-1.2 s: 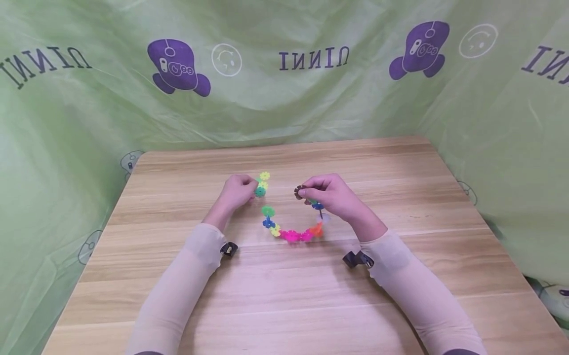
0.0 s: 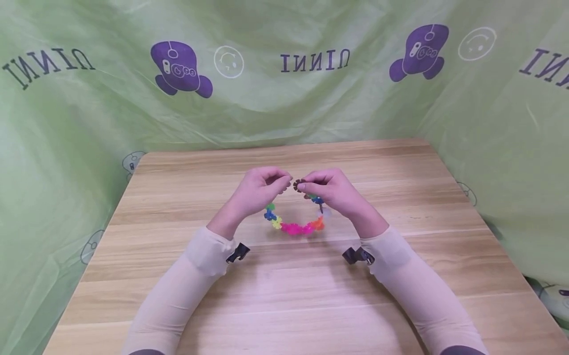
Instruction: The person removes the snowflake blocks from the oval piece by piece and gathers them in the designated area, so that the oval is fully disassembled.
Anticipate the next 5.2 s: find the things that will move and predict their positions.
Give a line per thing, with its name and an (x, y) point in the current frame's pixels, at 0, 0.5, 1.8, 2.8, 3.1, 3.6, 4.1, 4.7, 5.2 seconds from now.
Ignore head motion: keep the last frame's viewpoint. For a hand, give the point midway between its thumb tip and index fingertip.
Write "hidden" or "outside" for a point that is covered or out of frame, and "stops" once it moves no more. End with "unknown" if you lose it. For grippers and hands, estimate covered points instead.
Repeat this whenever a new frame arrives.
multicolored snowflake block chain: (304, 230) (309, 228) (317, 219) stops
brown snowflake block: (299, 185) (300, 186) (296, 185) (297, 186) (293, 183) (277, 175) (267, 179) (273, 190) (273, 190)
light green snowflake block: (312, 196) (310, 196) (303, 186) (306, 187) (305, 186) (308, 184) (307, 185) stops
blue snowflake block: (317, 200) (319, 199) (316, 183) (318, 184) (317, 183) (321, 182) (321, 184) (318, 185) (316, 185)
left hand: (291, 181) (302, 186) (300, 186) (301, 189) (299, 186) (279, 173) (267, 176) (265, 179) (287, 172)

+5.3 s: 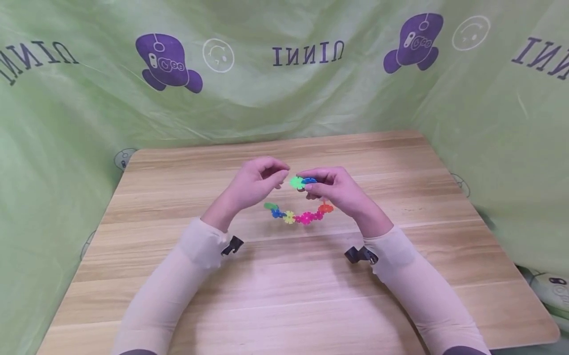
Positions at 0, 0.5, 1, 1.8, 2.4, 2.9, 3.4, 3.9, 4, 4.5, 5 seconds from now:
light green snowflake block: (297, 182) (296, 185) (295, 185) (298, 185) (282, 177) (265, 178) (272, 177) stops
left hand: (289, 174) (304, 191) (305, 189) (302, 190) (290, 179) (271, 179) (265, 176) (276, 176) (283, 178) (299, 188) (307, 193)
right hand: (301, 183) (302, 182) (305, 187) (302, 189) (304, 187) (307, 191) (309, 192) (305, 192) stops

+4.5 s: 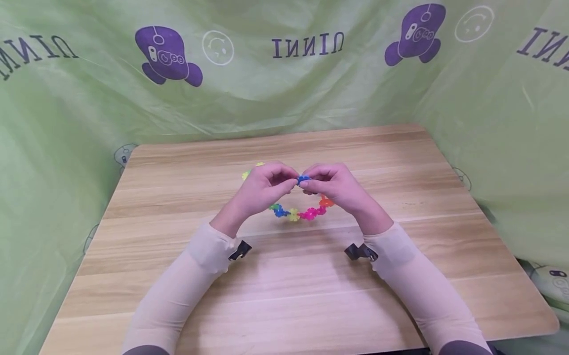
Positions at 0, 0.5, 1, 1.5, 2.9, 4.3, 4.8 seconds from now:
blue snowflake block: (303, 179) (301, 181) (298, 179) (291, 179) (293, 181) (275, 178) (278, 179)
left hand: (298, 181) (305, 186) (301, 182) (297, 181) (299, 185) (271, 171) (271, 175)

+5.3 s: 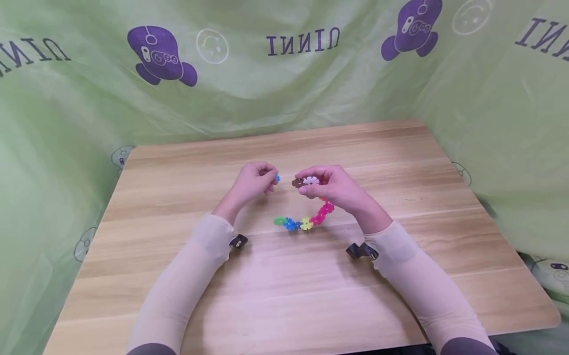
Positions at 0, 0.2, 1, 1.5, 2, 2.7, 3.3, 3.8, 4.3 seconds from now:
multicolored snowflake block chain: (321, 214) (320, 213) (313, 212) (308, 203) (312, 206) (313, 210) stops
white snowflake block: (311, 181) (309, 180) (301, 180) (299, 176) (301, 179) stops
left hand: (278, 174) (285, 174) (297, 187) (294, 182) (297, 186) stops

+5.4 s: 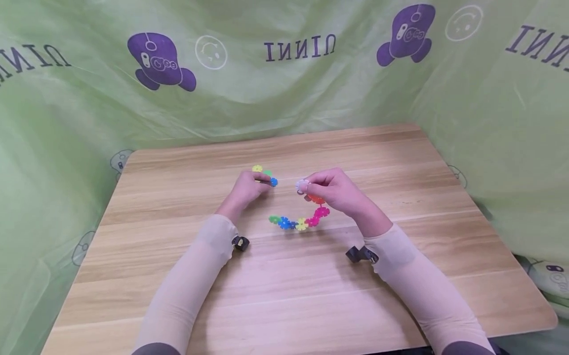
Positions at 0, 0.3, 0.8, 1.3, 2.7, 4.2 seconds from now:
white snowflake block: (303, 184) (303, 185) (301, 186) (299, 187) (285, 187) (283, 187)
orange snowflake block: (311, 197) (311, 198) (310, 199) (307, 199) (296, 189) (296, 189)
left hand: (271, 185) (269, 184) (265, 179) (278, 178) (292, 190) (290, 191)

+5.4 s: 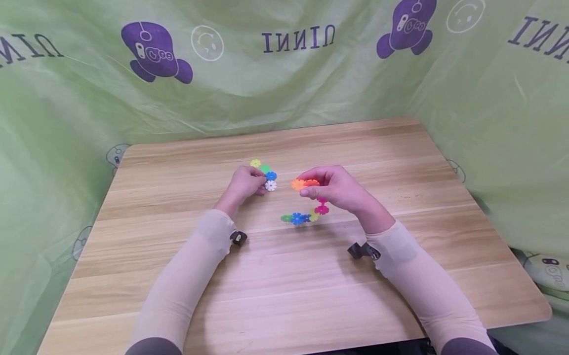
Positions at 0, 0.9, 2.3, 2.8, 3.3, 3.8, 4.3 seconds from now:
multicolored snowflake block chain: (320, 208) (316, 209) (313, 209) (309, 213) (310, 213) (314, 207) (316, 209)
orange snowflake block: (299, 184) (294, 185) (288, 183) (287, 183) (278, 174) (278, 172) (278, 179)
left hand: (265, 179) (283, 180) (294, 187) (292, 187) (285, 184) (285, 174) (279, 175)

